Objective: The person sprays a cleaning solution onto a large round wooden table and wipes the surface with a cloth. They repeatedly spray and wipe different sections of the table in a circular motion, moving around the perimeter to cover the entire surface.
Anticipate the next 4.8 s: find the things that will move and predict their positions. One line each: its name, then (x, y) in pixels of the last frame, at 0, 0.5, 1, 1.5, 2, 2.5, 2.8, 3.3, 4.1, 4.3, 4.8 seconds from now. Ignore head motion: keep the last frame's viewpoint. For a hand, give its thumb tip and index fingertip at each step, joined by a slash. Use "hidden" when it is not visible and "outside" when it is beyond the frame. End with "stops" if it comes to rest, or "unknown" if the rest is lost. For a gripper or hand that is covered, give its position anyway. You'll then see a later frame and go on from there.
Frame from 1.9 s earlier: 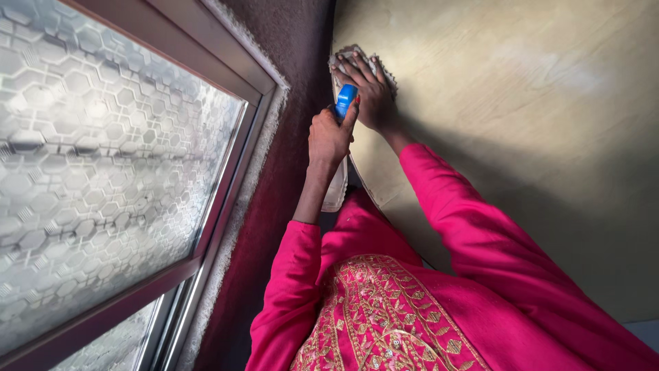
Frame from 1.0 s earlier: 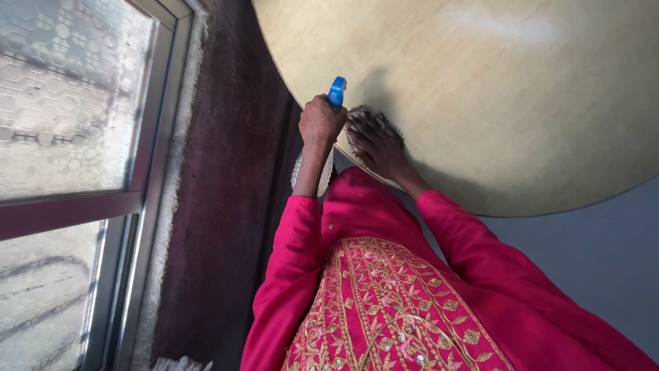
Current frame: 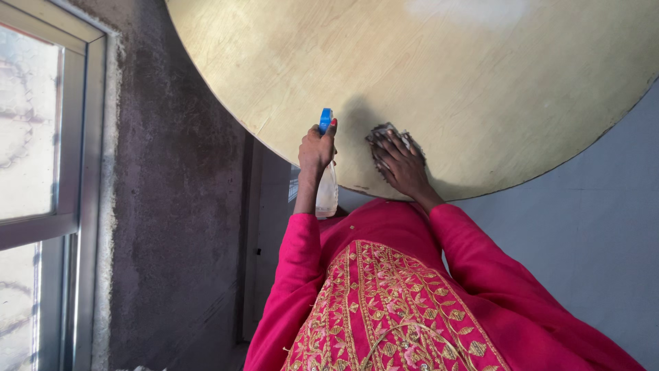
clear spray bottle with blue nozzle: (326, 165) (361, 149) (383, 146) (377, 147) (347, 136) (305, 105) (297, 85) (303, 80) (402, 29) (402, 59) (390, 36)
grey cleaning cloth: (394, 147) (488, 96) (547, 29) (521, 52) (365, 133) (263, 17) outside outside (482, 70) (462, 115) (398, 139)
left hand: (334, 119)/(329, 137) (367, 106)/(364, 118) (380, 107)/(380, 118) (368, 108)/(368, 117) (338, 95)/(338, 111) (293, 67)/(296, 80) (287, 52)/(292, 69) (291, 42)/(298, 62) outside outside/(405, 23) outside
right hand: (378, 164)/(374, 145) (471, 114)/(466, 89) (527, 44)/(527, 19) (498, 66)/(505, 42) (361, 159)/(356, 151) (255, 42)/(233, 18) outside outside (463, 78)/(474, 52) (442, 129)/(449, 103) (389, 163)/(372, 145)

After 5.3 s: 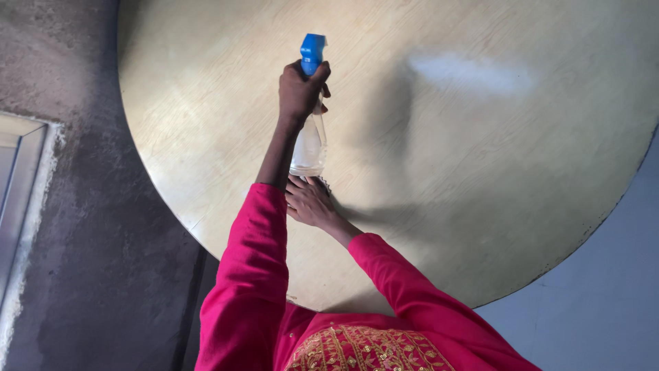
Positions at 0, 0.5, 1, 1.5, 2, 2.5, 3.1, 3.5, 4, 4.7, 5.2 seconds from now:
clear spray bottle with blue nozzle: (309, 108) (289, 85) (275, 89) (258, 130) (256, 126) (247, 105) (247, 103) (243, 125) (279, 161) (274, 161) (264, 147)
grey cleaning cloth: (307, 190) (295, 179) (293, 179) (405, 164) (327, 234) (285, 143) (347, 70) (394, 126) (368, 244) (327, 237) (288, 126)
left hand: (327, 62)/(323, 73) (316, 50)/(306, 60) (310, 47)/(287, 46) (272, 85)/(265, 92) (279, 101)/(274, 103) (275, 91)/(274, 93) (267, 81)/(263, 87) (260, 105)/(256, 109) (300, 129)/(294, 136) (294, 130)/(288, 136) (276, 113)/(270, 122)
right hand: (282, 207)/(280, 193) (280, 200)/(268, 180) (279, 198)/(266, 177) (385, 177)/(386, 155) (314, 257)/(300, 237) (269, 166)/(254, 146) (326, 87)/(324, 58) (372, 136)/(375, 111) (353, 263)/(349, 240) (316, 260)/(300, 242) (271, 136)/(267, 115)

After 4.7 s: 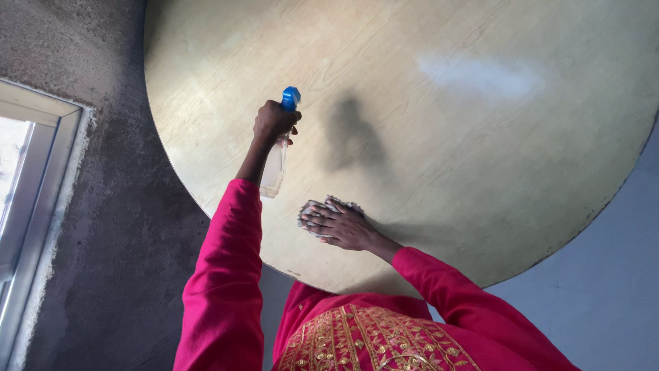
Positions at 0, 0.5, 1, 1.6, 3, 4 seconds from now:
clear spray bottle with blue nozzle: (279, 144) (271, 133) (263, 127) (289, 171) (281, 191) (300, 236)
grey cleaning cloth: (328, 218) (294, 115) (298, 54) (396, 162) (365, 88) (330, 234)
left hand: (297, 114)/(292, 121) (283, 101)/(277, 110) (272, 91)/(268, 102) (295, 138)/(292, 149) (265, 156)/(281, 165) (283, 213)/(300, 210)
right hand: (318, 240)/(303, 222) (278, 124)/(275, 104) (280, 64)/(279, 37) (377, 167)/(385, 144) (345, 96)/(346, 70) (330, 254)/(314, 230)

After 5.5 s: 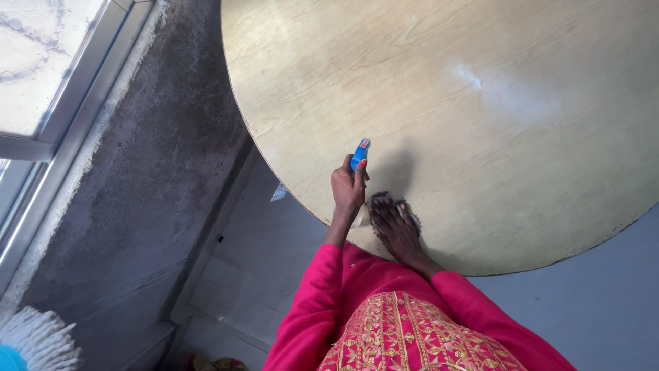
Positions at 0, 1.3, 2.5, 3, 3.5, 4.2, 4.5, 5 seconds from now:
clear spray bottle with blue nozzle: (356, 183) (430, 205) (441, 224) (436, 210) (424, 220) (431, 211) (444, 219) (496, 192)
grey cleaning cloth: (392, 215) (472, 86) (569, 204) (604, 153) (609, 77) (458, 70) (454, 151) (517, 202)
left hand: (363, 159)/(362, 163) (426, 181)/(424, 181) (447, 205)/(436, 199) (448, 182)/(436, 186) (412, 206)/(407, 197) (424, 190)/(415, 191) (451, 188)/(437, 192) (501, 169)/(495, 170)
right hand: (376, 232)/(373, 209) (457, 97)/(448, 78) (560, 219)/(549, 200) (586, 163)/(587, 141) (588, 83)/(596, 58) (445, 87)/(436, 66) (447, 173)/(431, 157) (514, 221)/(499, 209)

